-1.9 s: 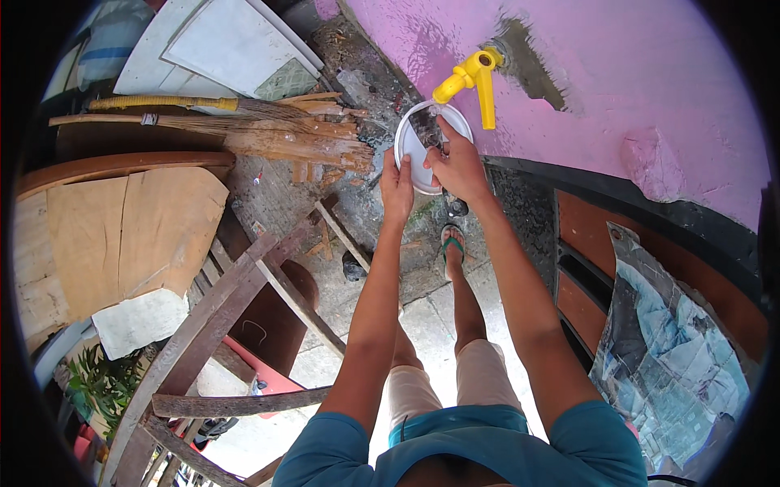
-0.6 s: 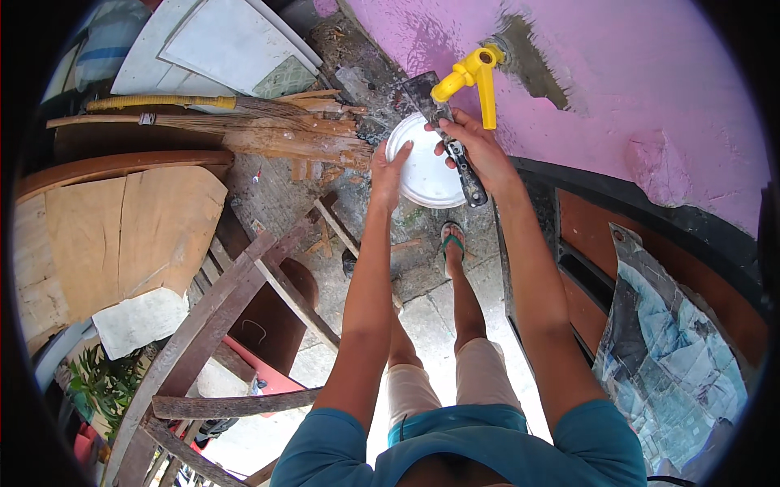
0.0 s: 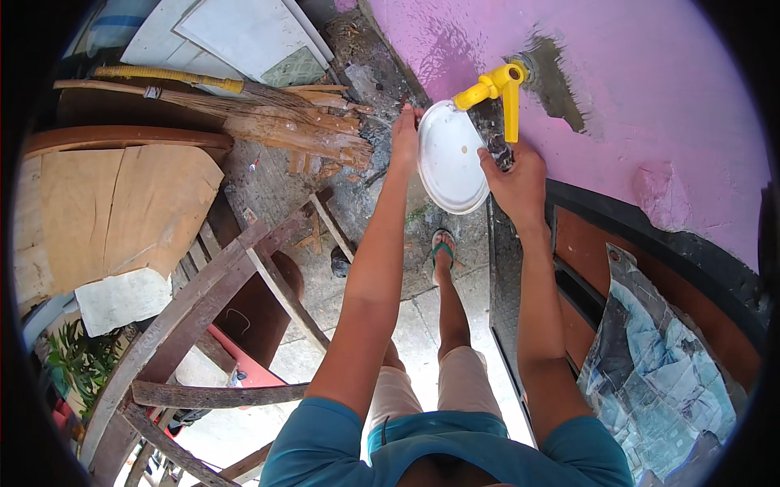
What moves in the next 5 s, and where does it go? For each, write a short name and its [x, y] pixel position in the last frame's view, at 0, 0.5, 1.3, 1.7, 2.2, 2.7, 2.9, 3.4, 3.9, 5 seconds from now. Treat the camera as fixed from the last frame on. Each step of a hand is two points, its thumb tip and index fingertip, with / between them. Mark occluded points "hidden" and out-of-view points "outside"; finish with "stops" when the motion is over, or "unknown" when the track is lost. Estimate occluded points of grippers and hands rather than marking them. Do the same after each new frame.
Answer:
round white plastic lid: [455, 157] [460, 159] [447, 153] [458, 164] [425, 151] [427, 157] [422, 155] [425, 158] [430, 161] [416, 174]
metal scraper with black handle: [494, 140] [495, 167] [483, 137] [491, 173] [456, 167] [473, 166] [477, 162] [486, 172] [491, 190] [470, 158]
left hand: [413, 107]/[428, 114] [422, 112]/[431, 113] [403, 119]/[416, 125] [412, 124]/[421, 119] [367, 148]/[391, 131] [375, 138]/[396, 130] [369, 138]/[380, 131] [382, 127]/[386, 125] [404, 118]/[406, 117] [408, 125]/[413, 122]
right hand: [483, 157]/[497, 142] [481, 179]/[492, 167] [470, 149]/[484, 140] [481, 193]/[489, 175] [451, 187]/[456, 164] [448, 178]/[454, 161] [455, 169]/[463, 161] [460, 179]/[469, 169] [470, 193]/[477, 195] [482, 172]/[472, 149]

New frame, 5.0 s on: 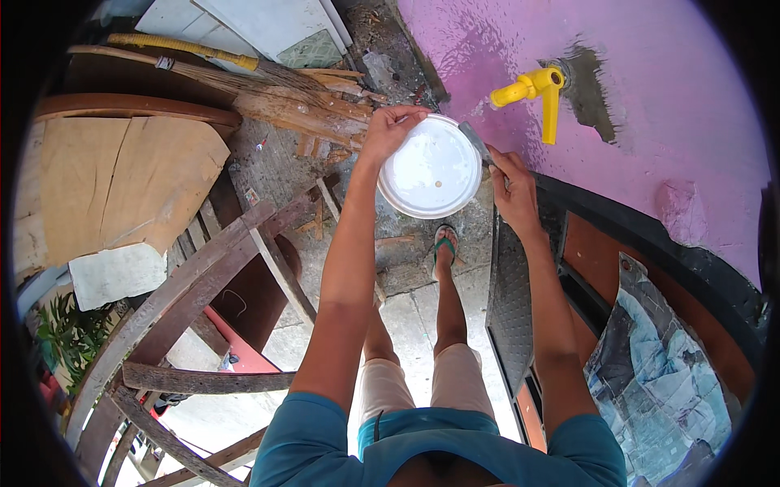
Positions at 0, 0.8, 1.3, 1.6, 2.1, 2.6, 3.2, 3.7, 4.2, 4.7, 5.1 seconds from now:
round white plastic lid: [429, 166] [421, 175] [415, 190] [411, 197] [415, 175] [445, 153] [468, 155] [467, 139] [431, 146] [442, 165] [427, 179]
metal scraper with black handle: [486, 155] [479, 169] [459, 159] [461, 167] [468, 164] [497, 153] [517, 159] [528, 158] [502, 135] [494, 143] [470, 145]
left hand: [425, 115]/[430, 113] [429, 134]/[436, 128] [421, 159]/[435, 145] [420, 164]/[434, 151] [427, 149]/[431, 137] [442, 115]/[441, 106] [455, 110]/[458, 111] [412, 123]/[434, 119] [403, 118]/[399, 121] [429, 126]/[425, 123] [437, 146]/[431, 140]
right hand: [497, 169]/[489, 145] [489, 176]/[477, 152] [478, 174]/[461, 153] [474, 176]/[459, 157] [481, 170]/[473, 153] [492, 148]/[485, 140] [503, 177]/[511, 164] [504, 167]/[510, 160] [515, 155]/[512, 128] [510, 162]/[499, 133] [495, 164]/[478, 140]

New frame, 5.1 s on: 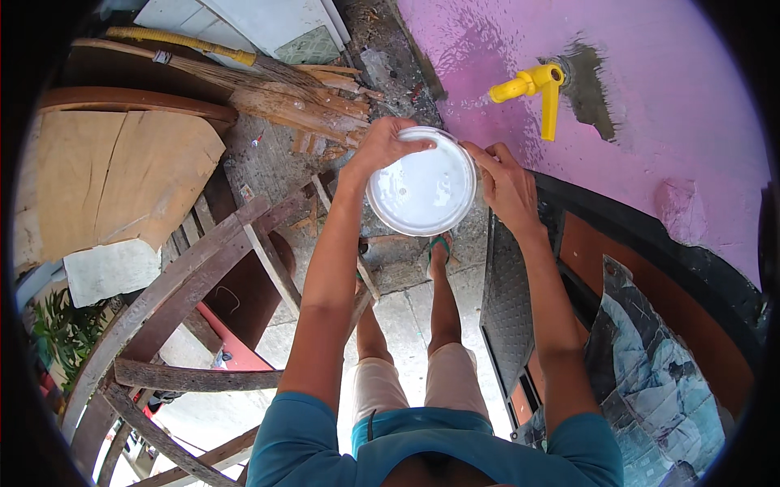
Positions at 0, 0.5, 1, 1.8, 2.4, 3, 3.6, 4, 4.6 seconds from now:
round white plastic lid: [420, 180] [420, 192] [431, 138] [433, 139] [424, 155] [431, 155] [403, 125] [446, 128] [422, 152]
metal scraper with black handle: [464, 147] [464, 158] [492, 136] [503, 143] [485, 136] [483, 132] [489, 154] [481, 183] [427, 186]
left hand: [432, 148]/[425, 141] [434, 165]/[432, 146] [435, 110]/[435, 101] [450, 110]/[451, 104] [435, 136]/[455, 110] [439, 134]/[460, 116] [411, 113]/[403, 104] [319, 115]/[359, 97] [356, 104]/[408, 101]
right hand: [489, 167]/[473, 143] [483, 170]/[468, 151] [496, 145]/[490, 124] [515, 160]/[512, 143] [495, 148]/[490, 134] [494, 150]/[490, 131] [482, 163]/[493, 142] [467, 178]/[472, 157] [459, 184]/[456, 154]

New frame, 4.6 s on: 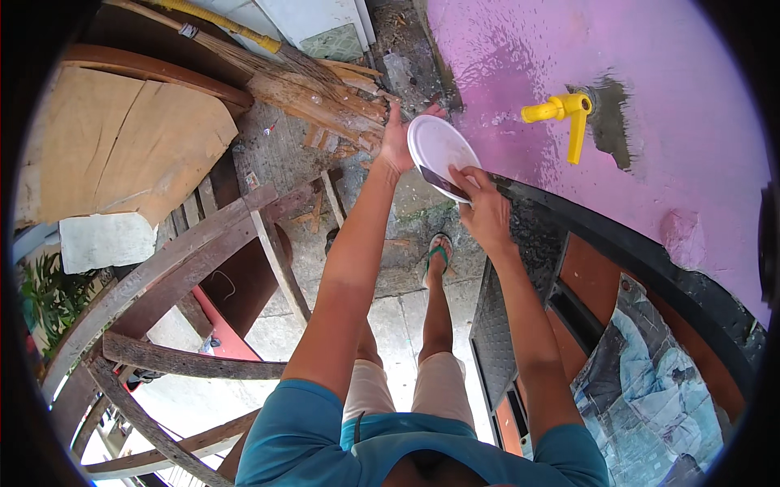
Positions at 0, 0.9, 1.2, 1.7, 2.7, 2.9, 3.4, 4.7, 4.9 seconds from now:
round white plastic lid: [444, 156] [455, 152] [449, 149] [471, 132] [449, 149] [442, 149] [443, 173] [440, 164] [453, 152]
metal scraper with black handle: [448, 189] [501, 152] [499, 145] [506, 178] [504, 142] [500, 152] [488, 146] [497, 162] [493, 140]
left hand: [382, 102]/[432, 106] [427, 109]/[436, 114] [412, 104]/[428, 105] [391, 112]/[422, 101] [410, 115]/[422, 124] [405, 114]/[408, 126] [437, 123]/[425, 128] [421, 111]/[414, 119] [434, 95]/[433, 108]
right hand: [479, 191]/[481, 161] [499, 146]/[489, 144] [489, 165]/[499, 156] [495, 171]/[501, 166] [506, 152]/[501, 139] [511, 174]/[506, 147] [502, 161]/[493, 140] [504, 174]/[502, 154] [499, 156]/[498, 136]

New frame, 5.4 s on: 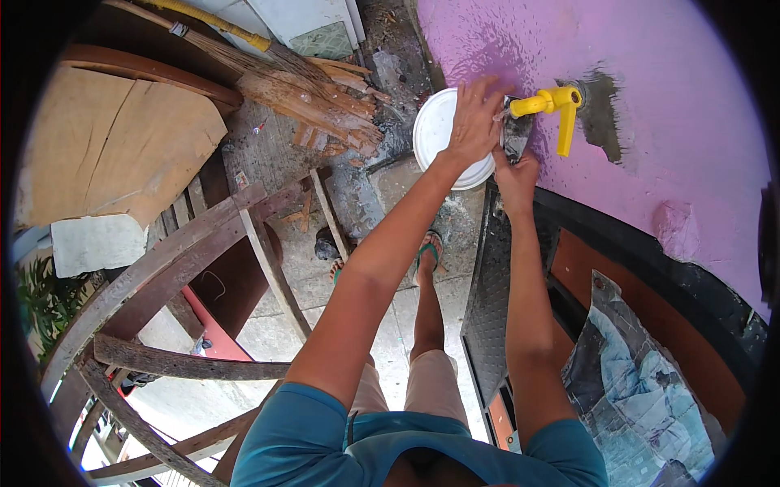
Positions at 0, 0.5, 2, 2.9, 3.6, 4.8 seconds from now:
round white plastic lid: [456, 139] [454, 129] [427, 145] [462, 164] [454, 147] [448, 137]
metal scraper with black handle: [516, 140] [521, 144] [461, 175] [464, 149] [450, 147] [442, 159]
left hand: [496, 103]/[503, 87] [401, 103]/[404, 97] [390, 130]/[409, 127] [413, 133]/[442, 137] [396, 127]/[428, 124] [396, 123]/[429, 118]
right hand: [493, 148]/[500, 149] [496, 144]/[494, 150] [458, 190]/[462, 164] [458, 166]/[462, 147] [448, 167]/[453, 148] [438, 177]/[444, 158]

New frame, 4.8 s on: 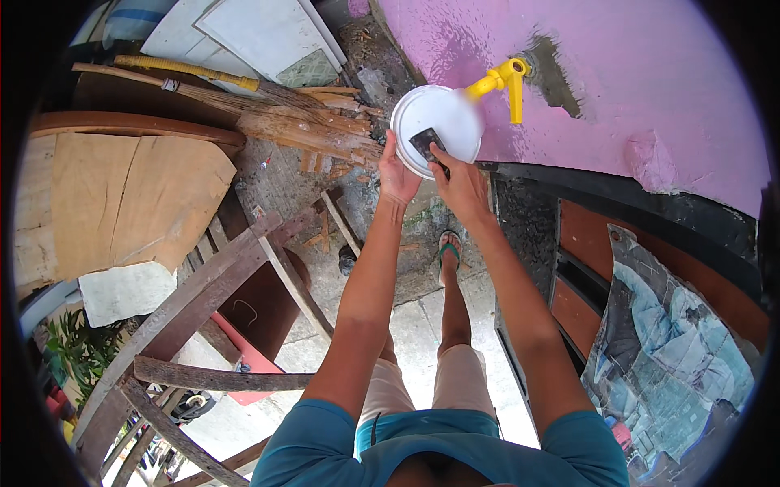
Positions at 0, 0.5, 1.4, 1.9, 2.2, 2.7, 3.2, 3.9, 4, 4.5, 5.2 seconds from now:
round white plastic lid: [436, 133] [429, 138] [444, 150] [453, 143] [455, 144] [449, 144] [446, 150] [436, 137] [440, 141] [441, 143] [439, 149]
metal scraper with black handle: [434, 153] [429, 171] [438, 157] [472, 136] [464, 132] [465, 127] [444, 164] [445, 181] [441, 179] [450, 186] [464, 192]
left hand: [385, 130]/[415, 119] [381, 138]/[408, 126] [396, 139]/[423, 136] [401, 131]/[428, 127] [403, 131]/[430, 127] [392, 131]/[418, 127] [391, 130]/[417, 127] [380, 130]/[409, 124] [383, 132]/[411, 126] stops
right hand: [434, 171]/[436, 152] [429, 178]/[432, 161] [435, 165]/[437, 148] [471, 142]/[483, 106] [463, 140]/[477, 106] [464, 150]/[467, 116] [457, 174]/[442, 145] [458, 197]/[448, 162] [455, 196]/[445, 163] [464, 204]/[455, 170] [476, 212]/[466, 177]

